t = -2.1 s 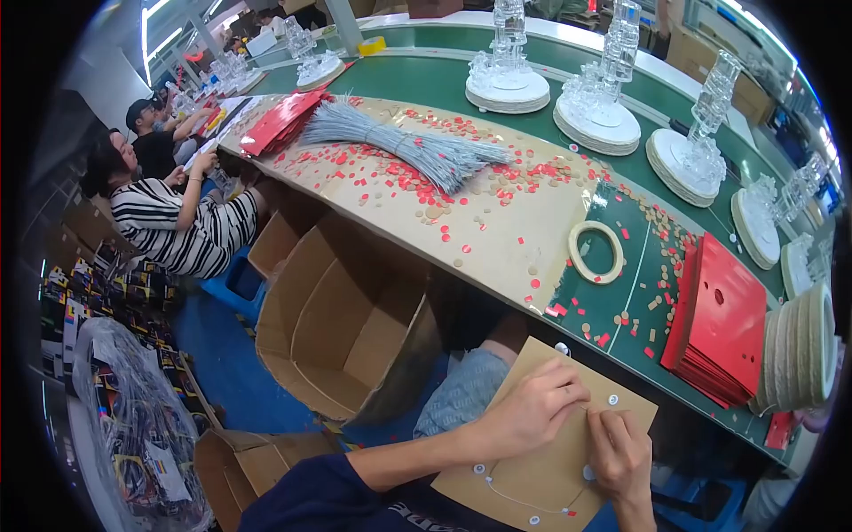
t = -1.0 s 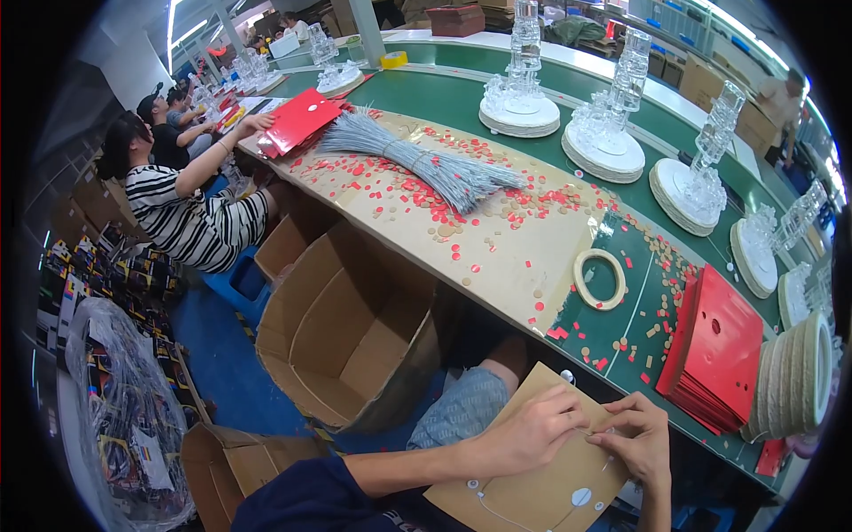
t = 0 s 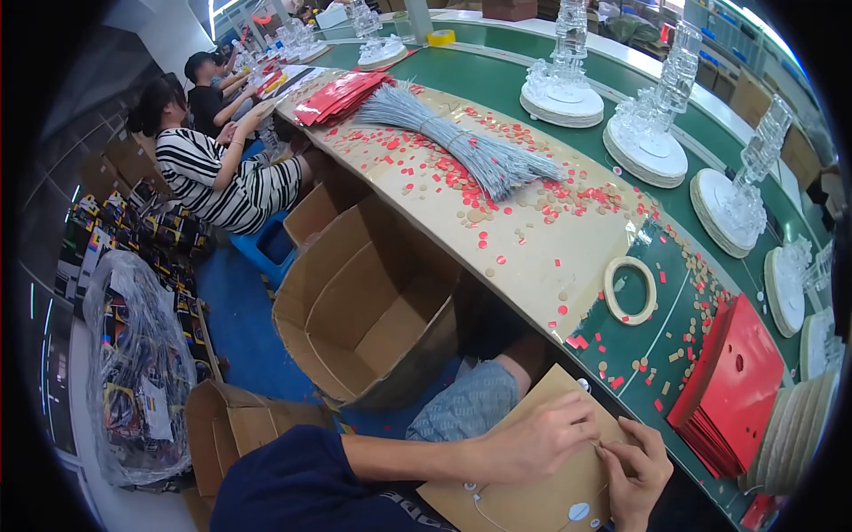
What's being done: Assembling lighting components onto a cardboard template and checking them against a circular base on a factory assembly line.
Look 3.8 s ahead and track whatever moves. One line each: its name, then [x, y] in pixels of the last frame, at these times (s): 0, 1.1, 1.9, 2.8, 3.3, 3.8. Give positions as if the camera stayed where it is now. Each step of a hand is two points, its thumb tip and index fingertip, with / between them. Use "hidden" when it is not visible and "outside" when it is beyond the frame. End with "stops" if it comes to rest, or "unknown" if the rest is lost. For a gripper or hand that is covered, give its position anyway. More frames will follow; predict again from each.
clear castle lamp wired to a cardboard sheet: [535, 468] [531, 477] [632, 449] [693, 334] [731, 275] [790, 244]
left hand: [583, 445]/[593, 433] [549, 453]/[598, 440] [539, 362]/[555, 317] [591, 309]/[664, 336] [629, 217]/[720, 265] [660, 273]/[689, 267]
right hand: [607, 448]/[610, 439] [614, 494]/[613, 481] [585, 501]/[609, 485] [608, 493]/[740, 419] [662, 447]/[758, 384] [723, 413]/[810, 358]

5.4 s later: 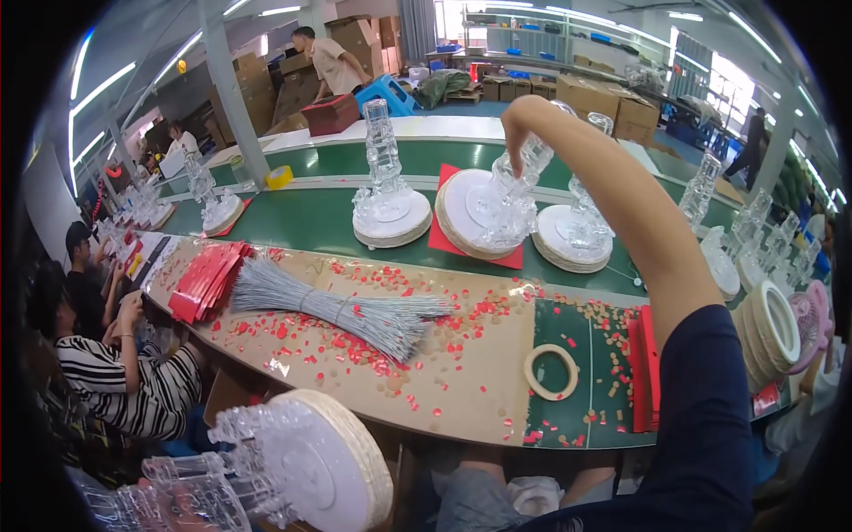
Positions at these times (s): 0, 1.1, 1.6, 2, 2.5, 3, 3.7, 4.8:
clear castle lamp wired to a cardboard sheet: [490, 206] [504, 293] stops
clear castle lamp with round white base: [286, 472] [578, 469] outside [575, 518] [566, 500] [572, 503] [561, 506] [568, 505]
red and brown punched cardboard sheet: [650, 359] [650, 359] [650, 359] [650, 359] [650, 359] [650, 359] [650, 359] [687, 383]
thin silver wire tie: hidden hidden hidden hidden hidden [577, 530] outside outside
left hand: [168, 498]/[154, 507] [341, 427]/[373, 397] [540, 513]/[564, 513] [500, 524]/[509, 512] [569, 524]/[580, 496] [552, 522]/[558, 506] outside outside
right hand: [517, 179]/[518, 150] [608, 494]/[594, 442] outside/[689, 527] [629, 518]/[638, 503] [619, 524]/[620, 519] outside outside [632, 406]/[671, 372]

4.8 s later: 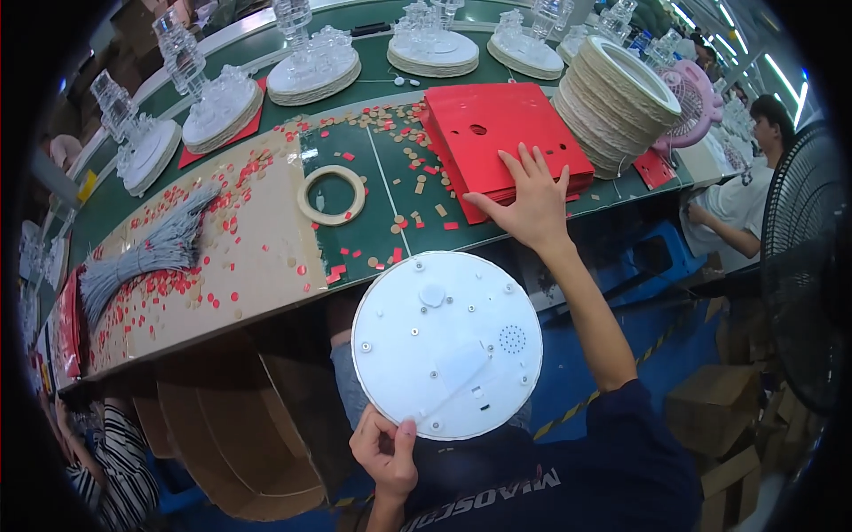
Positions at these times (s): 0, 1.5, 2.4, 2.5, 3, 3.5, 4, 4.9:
clear castle lamp with round white base: [446, 343] [440, 337] [428, 339] [422, 346] [426, 349] hidden hidden hidden
red and brown punched cardboard sheet: [506, 133] [458, 347] [439, 348] [432, 359] [436, 361] [436, 365] [430, 347] [442, 352]
left hand: [407, 419]/[396, 439] [359, 438]/[393, 417] [374, 399]/[321, 348] [377, 385]/[318, 328] [383, 371]/[346, 317] [384, 371]/[355, 317] [441, 442]/[405, 381] [450, 419]/[433, 373]
right hand: [470, 200]/[507, 150] [543, 309]/[538, 297] [517, 313]/[516, 277] [514, 321]/[512, 284] [510, 325]/[510, 278] [484, 347]/[480, 269] [509, 392]/[493, 341] [490, 345]/[486, 325]

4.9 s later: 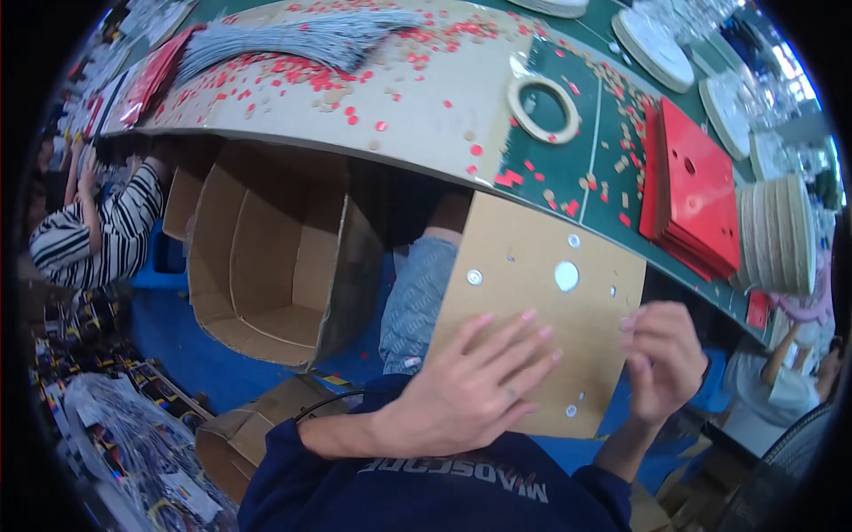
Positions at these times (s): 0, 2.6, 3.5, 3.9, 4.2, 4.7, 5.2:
red and brown punched cardboard sheet: [535, 317] [547, 314] [540, 305] [538, 304] [537, 304] [546, 297] [538, 293]
thin silver wire tie: hidden hidden [671, 417] [680, 415] [686, 405] [682, 401] [673, 414]
left hand: [519, 387]/[544, 338] [506, 412]/[568, 374] [503, 415]/[566, 380] unknown

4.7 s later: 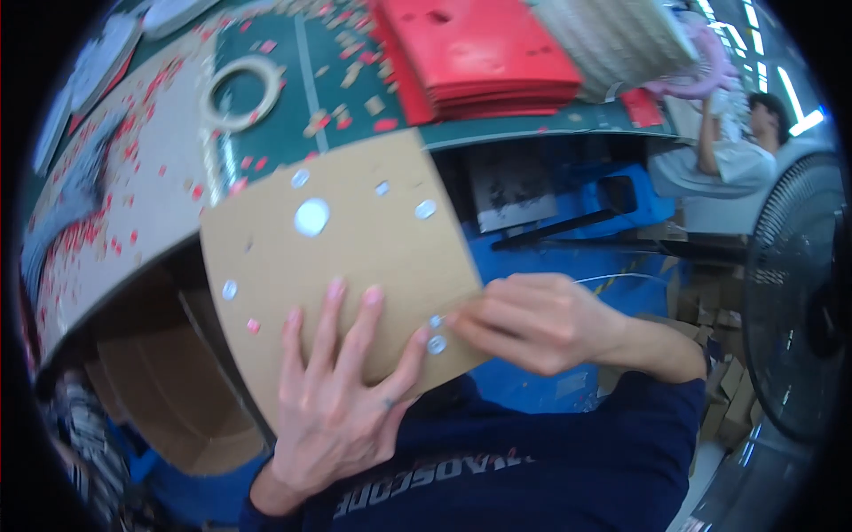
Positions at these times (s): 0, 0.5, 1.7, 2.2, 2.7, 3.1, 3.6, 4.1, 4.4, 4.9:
thin silver wire tie: [592, 278] [596, 292] [561, 268] [431, 322] [503, 292] [478, 290] [458, 304] [482, 295] stops
left hand: [398, 401]/[421, 340] [382, 405]/[405, 342] [399, 345]/[395, 325] [332, 384]/[329, 383] [342, 409]/[305, 383] [393, 408]/[334, 379] [393, 406]/[340, 380] [391, 405]/[333, 378] [397, 409]/[331, 376] [402, 413]/[299, 384]
right hand: [496, 336]/[463, 312] [470, 339]/[456, 315] [463, 343]/[440, 310] [454, 373]/[446, 298] [400, 345]/[358, 345] [393, 359]/[342, 358] [406, 373]/[353, 354] [411, 357]/[359, 347] [415, 357]/[360, 350] [412, 356]/[368, 352]

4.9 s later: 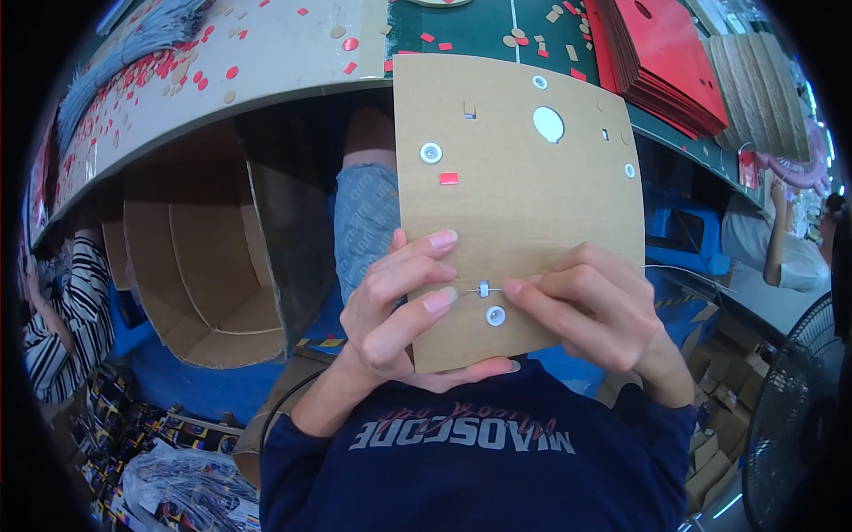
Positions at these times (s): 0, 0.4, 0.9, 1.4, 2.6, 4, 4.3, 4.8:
red and brown punched cardboard sheet: [519, 207] [531, 207] [539, 217] [531, 215] [497, 228] [502, 252] [504, 246] [499, 245]
thin silver wire tie: [652, 267] [664, 266] [659, 277] [642, 267] [579, 294] [617, 333] stops
left hand: [513, 363]/[448, 301] [509, 370]/[434, 266] [466, 294]/[475, 288] [448, 283]/[449, 293] [412, 217]/[340, 126] [532, 323]/[569, 225] [532, 320]/[573, 219] [536, 319]/[576, 218]
right hand: [544, 305]/[516, 287] [533, 311]/[509, 284] [508, 341]/[514, 296] [500, 356]/[502, 290] [597, 395]/[611, 363] [618, 255]/[612, 214] [615, 252]/[610, 209] [617, 252]/[605, 208]

